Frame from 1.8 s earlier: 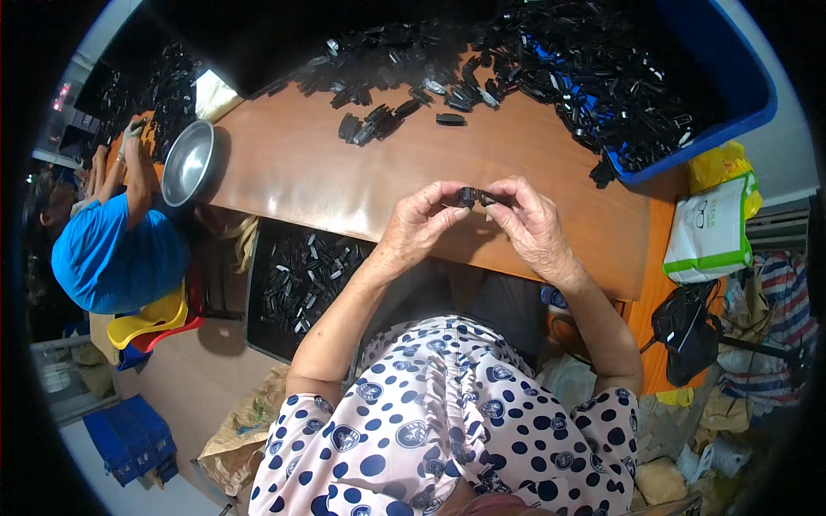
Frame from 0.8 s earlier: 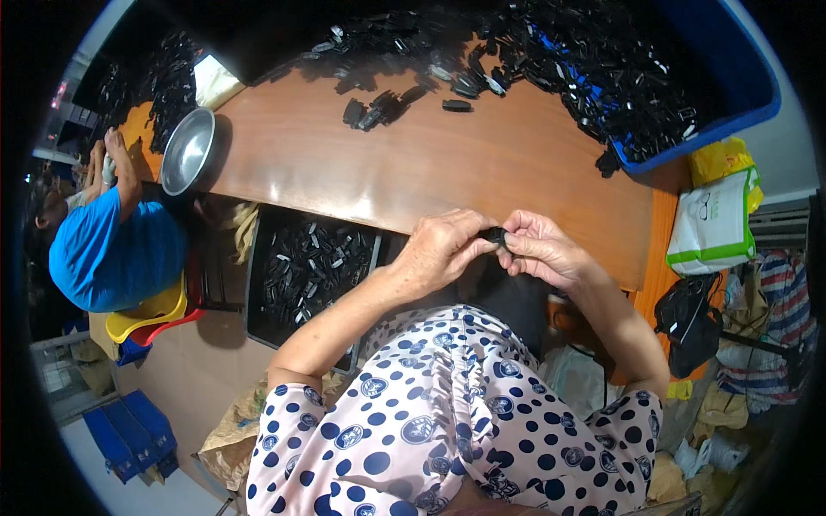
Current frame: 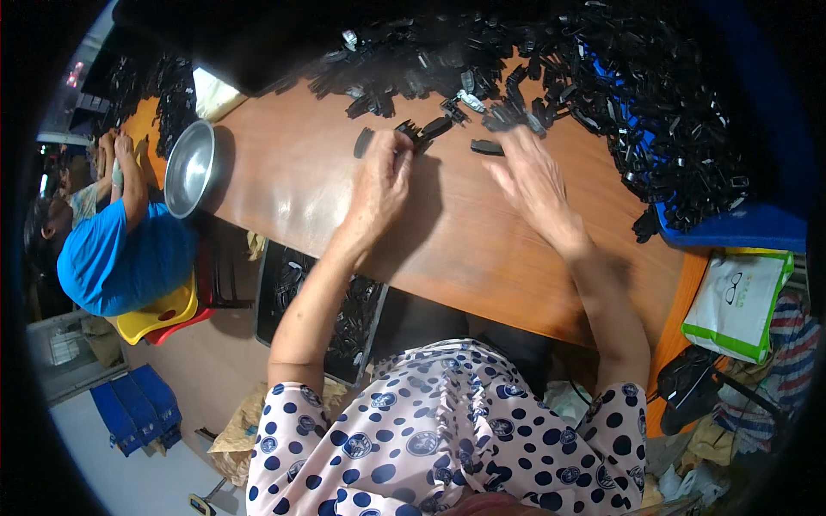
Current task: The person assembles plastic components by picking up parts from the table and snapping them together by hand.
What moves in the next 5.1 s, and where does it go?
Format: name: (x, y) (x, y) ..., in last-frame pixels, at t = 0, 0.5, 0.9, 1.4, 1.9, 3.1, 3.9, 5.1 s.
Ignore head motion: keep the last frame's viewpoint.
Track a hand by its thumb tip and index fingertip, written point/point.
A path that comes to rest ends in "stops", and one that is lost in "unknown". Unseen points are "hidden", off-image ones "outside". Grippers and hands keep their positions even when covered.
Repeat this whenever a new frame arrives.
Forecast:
black plastic shell: hidden (407, 133) (444, 185) (452, 260) (481, 289) (486, 317) (470, 294) hidden
black plastic loop frame: hidden hidden (520, 233) (512, 226) (506, 292) (495, 319) (476, 298) hidden
black plastic shell: (487, 147) (487, 147) (487, 147) (487, 147) (487, 147) (487, 147) (487, 147) (433, 214)
black plastic loop frame: hidden hidden hidden (569, 188) (569, 188) (569, 188) (569, 188) (575, 210)
black plastic loop frame: hidden hidden hidden (578, 186) (578, 186) (578, 186) (578, 186) (568, 204)
left hand: (411, 152)/(406, 150) (406, 153)/(400, 140) (441, 203)/(445, 181) (453, 270)/(458, 249) (479, 302)/(481, 281) (480, 325)/(488, 311) (482, 309)/(493, 291) (427, 223)/(426, 213)
right hand: (493, 158)/(499, 132) (561, 109)/(559, 94) (560, 190)/(551, 180) (504, 236)/(513, 214) (525, 294)/(528, 275) (502, 317)/(507, 310) (481, 302)/(455, 304) (578, 214)/(588, 212)

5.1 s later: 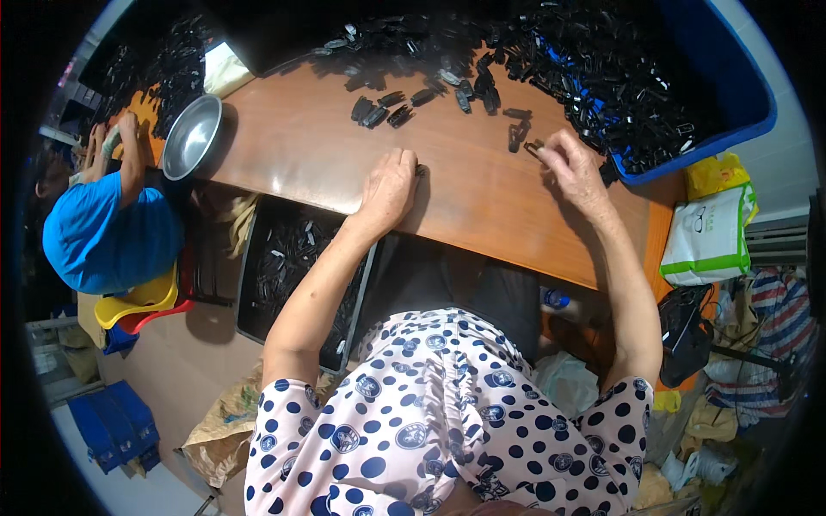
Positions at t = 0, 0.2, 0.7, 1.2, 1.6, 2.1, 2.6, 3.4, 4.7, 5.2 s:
black plastic shell: (418, 169) (438, 189) (459, 212) (480, 229) (487, 232) (502, 230) (501, 171) hidden hidden hidden
black plastic loop frame: (541, 150) (502, 181) (482, 213) (489, 229) (496, 236) (509, 232) hidden hidden hidden hidden
black plastic loop frame: (534, 151) (539, 153) (539, 153) (539, 153) (539, 153) (539, 153) (539, 153) (514, 173) (522, 250) hidden
black plastic shell: hidden hidden hidden hidden hidden hidden hidden (470, 155) (512, 233) (441, 139)
left hand: (414, 174)/(413, 163) (435, 197)/(436, 182) (476, 226)/(471, 209) (474, 233)/(479, 220) (482, 243)/(483, 225) (503, 242)/(502, 224) (506, 169)/(510, 164) (471, 168)/(470, 152) (506, 241)/(506, 228) (464, 144)/(459, 143)
right hand: (543, 151)/(552, 151) (503, 187)/(503, 176) (489, 219)/(487, 207) (494, 232)/(497, 220) (504, 233)/(505, 227) (512, 230)/(498, 226) (512, 186)/(497, 186) (519, 172)/(515, 164) (534, 229)/(477, 226) (516, 185)/(503, 167)

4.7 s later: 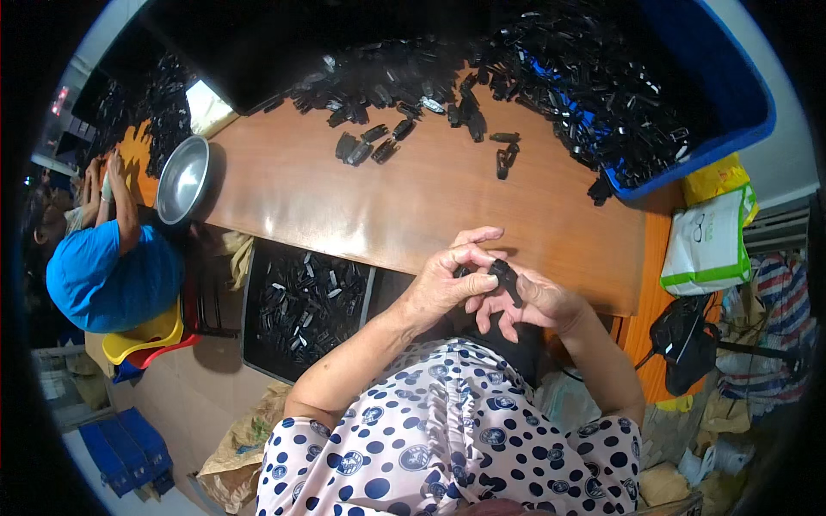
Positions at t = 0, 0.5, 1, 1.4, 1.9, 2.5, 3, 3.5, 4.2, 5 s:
black plastic shell: (501, 272) (426, 175) hidden hidden hidden hidden hidden hidden hidden hidden
black plastic shell: (385, 151) (385, 151) (432, 167) (478, 185) (497, 267) (487, 305) (465, 291) hidden hidden hidden
black plastic loop frame: (511, 155) (511, 155) (512, 152) (511, 189) (511, 271) (498, 308) (472, 307) hidden hidden hidden
black plastic loop frame: (502, 164) (502, 164) (502, 164) (502, 164) (502, 164) (502, 164) (502, 164) (502, 164) (506, 168) (499, 269)
black plastic shell: hidden hidden hidden (382, 147) (382, 147) (382, 147) (382, 147) (382, 147) (400, 159) (479, 265)
left hand: (494, 282)/(494, 268) (449, 179)/(444, 177) (398, 134)/(394, 122) (476, 203)/(471, 180) (488, 273)/(489, 256) (483, 314)/(482, 301) (459, 301)/(461, 279) (340, 285)/(327, 267) (399, 166)/(401, 152) (475, 272)/(482, 251)
right hand: (521, 270)/(466, 264) (506, 214)/(492, 197) (515, 156)/(513, 147) (519, 197)/(509, 191) (519, 271)/(514, 264) (499, 303)/(500, 305) (480, 310)/(443, 309) (474, 232)/(474, 209) (511, 176)/(504, 163) (509, 262)/(505, 246)

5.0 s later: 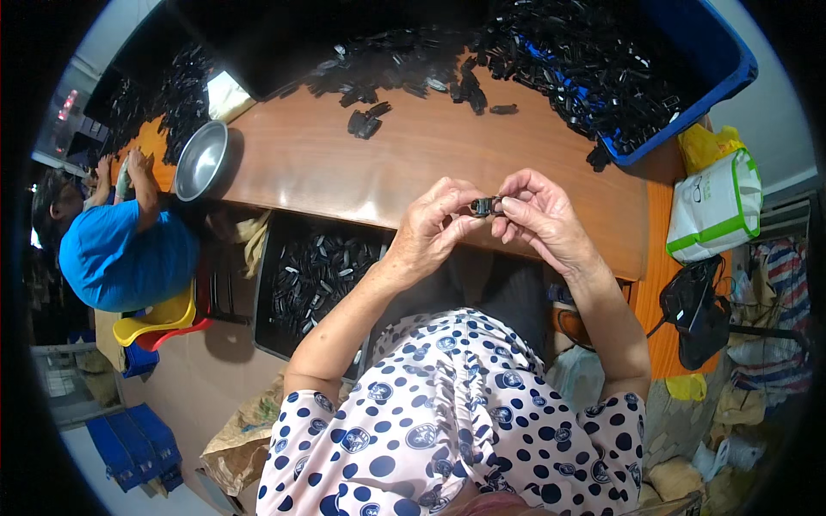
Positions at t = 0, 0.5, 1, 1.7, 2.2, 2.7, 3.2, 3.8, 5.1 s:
black plastic loop frame: (498, 206) (491, 232) (504, 223) hidden hidden hidden hidden hidden hidden
black plastic shell: (480, 208) (481, 230) (496, 207) hidden hidden hidden hidden hidden hidden
black plastic loop frame: (503, 110) (503, 110) (503, 110) (502, 112) (489, 136) (492, 193) (503, 227) (488, 226) hidden
black plastic shell: hidden hidden hidden (360, 118) (397, 144) (473, 197) (488, 225) (478, 227) hidden
left hand: (477, 217)/(483, 196) (472, 238)/(478, 218) (487, 226)/(496, 207) (366, 132)/(362, 123) (397, 154)/(394, 148) (476, 212)/(479, 187) (486, 237)/(487, 212) (477, 235)/(477, 216) (368, 116)/(374, 113)
right hand: (508, 201)/(503, 189) (496, 228)/(503, 223) (509, 203)/(465, 217) (513, 116)/(512, 108) (491, 147)/(491, 146) (506, 196)/(497, 187) (509, 228)/(502, 221) (494, 225)/(495, 228) (487, 123)/(468, 115)

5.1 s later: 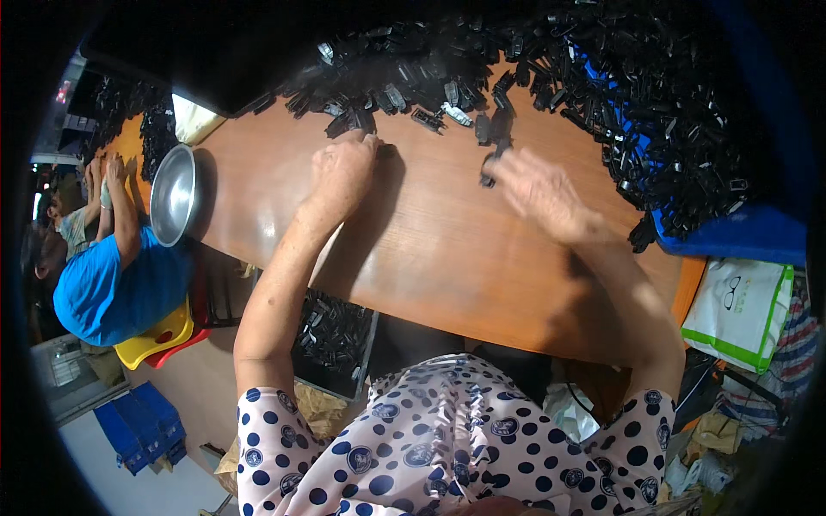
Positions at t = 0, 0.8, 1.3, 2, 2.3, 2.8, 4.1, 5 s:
black plastic shell: hidden hidden (460, 268) (461, 298) (470, 333) (470, 340) (444, 374) hidden
black plastic loop frame: hidden hidden (556, 233) (550, 243) (501, 333) (495, 327) (455, 378) hidden
black plastic shell: (490, 170) (500, 225) stops
left hand: (363, 152)/(371, 145) (414, 247)/(438, 235) (452, 272)/(464, 257) (463, 306)/(469, 288) (468, 334)/(476, 316) (464, 346)/(472, 325) (440, 372)/(453, 359) (393, 295)/(394, 274)
right hand: (520, 177)/(497, 162) (579, 127)/(593, 97) (586, 185)/(576, 167) (553, 261)/(551, 245) (511, 344)/(505, 329) (505, 338)/(499, 327) (451, 383)/(425, 367) (550, 237)/(533, 218)

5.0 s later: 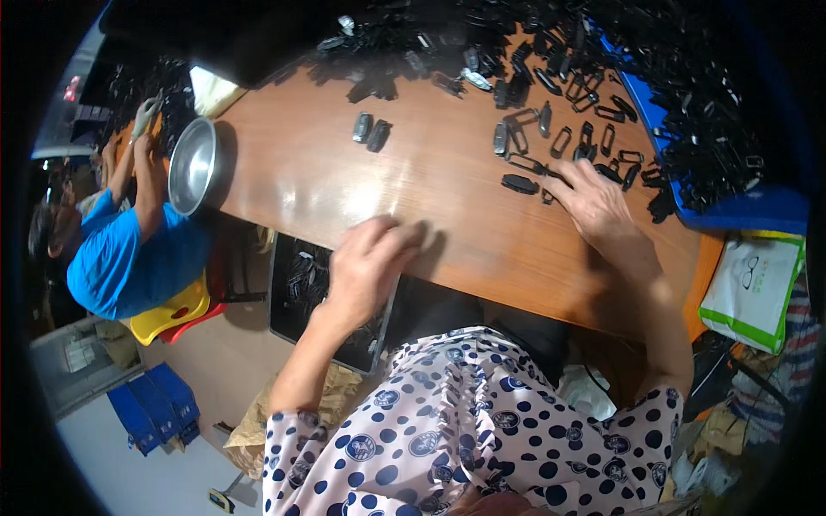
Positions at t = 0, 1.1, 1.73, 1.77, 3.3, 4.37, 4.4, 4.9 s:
black plastic shell: (520, 184) (521, 269) (514, 314) (514, 313) hidden hidden hidden hidden
black plastic loop frame: (549, 188) (550, 290) (528, 326) (528, 325) hidden hidden hidden hidden
black plastic shell: (378, 135) (378, 135) (378, 135) (378, 135) (385, 132) (498, 304) (496, 308) (503, 307)
black plastic loop frame: (527, 164) (527, 164) (527, 164) (527, 164) (521, 156) (510, 315) (508, 319) (515, 330)
left hand: (412, 251)/(413, 229) (512, 275)/(519, 254) (508, 315)/(512, 294) (508, 314)/(511, 295) (385, 140)/(374, 130) (495, 311)/(497, 288) (496, 316)/(502, 292) (505, 329)/(508, 310)
right hand: (569, 199)/(552, 179) (550, 288)/(552, 272) (537, 320)/(533, 314) (536, 318)/(532, 312) (530, 166)/(534, 147) (517, 311)/(518, 300) (519, 314)/(519, 305) (515, 311)/(506, 306)

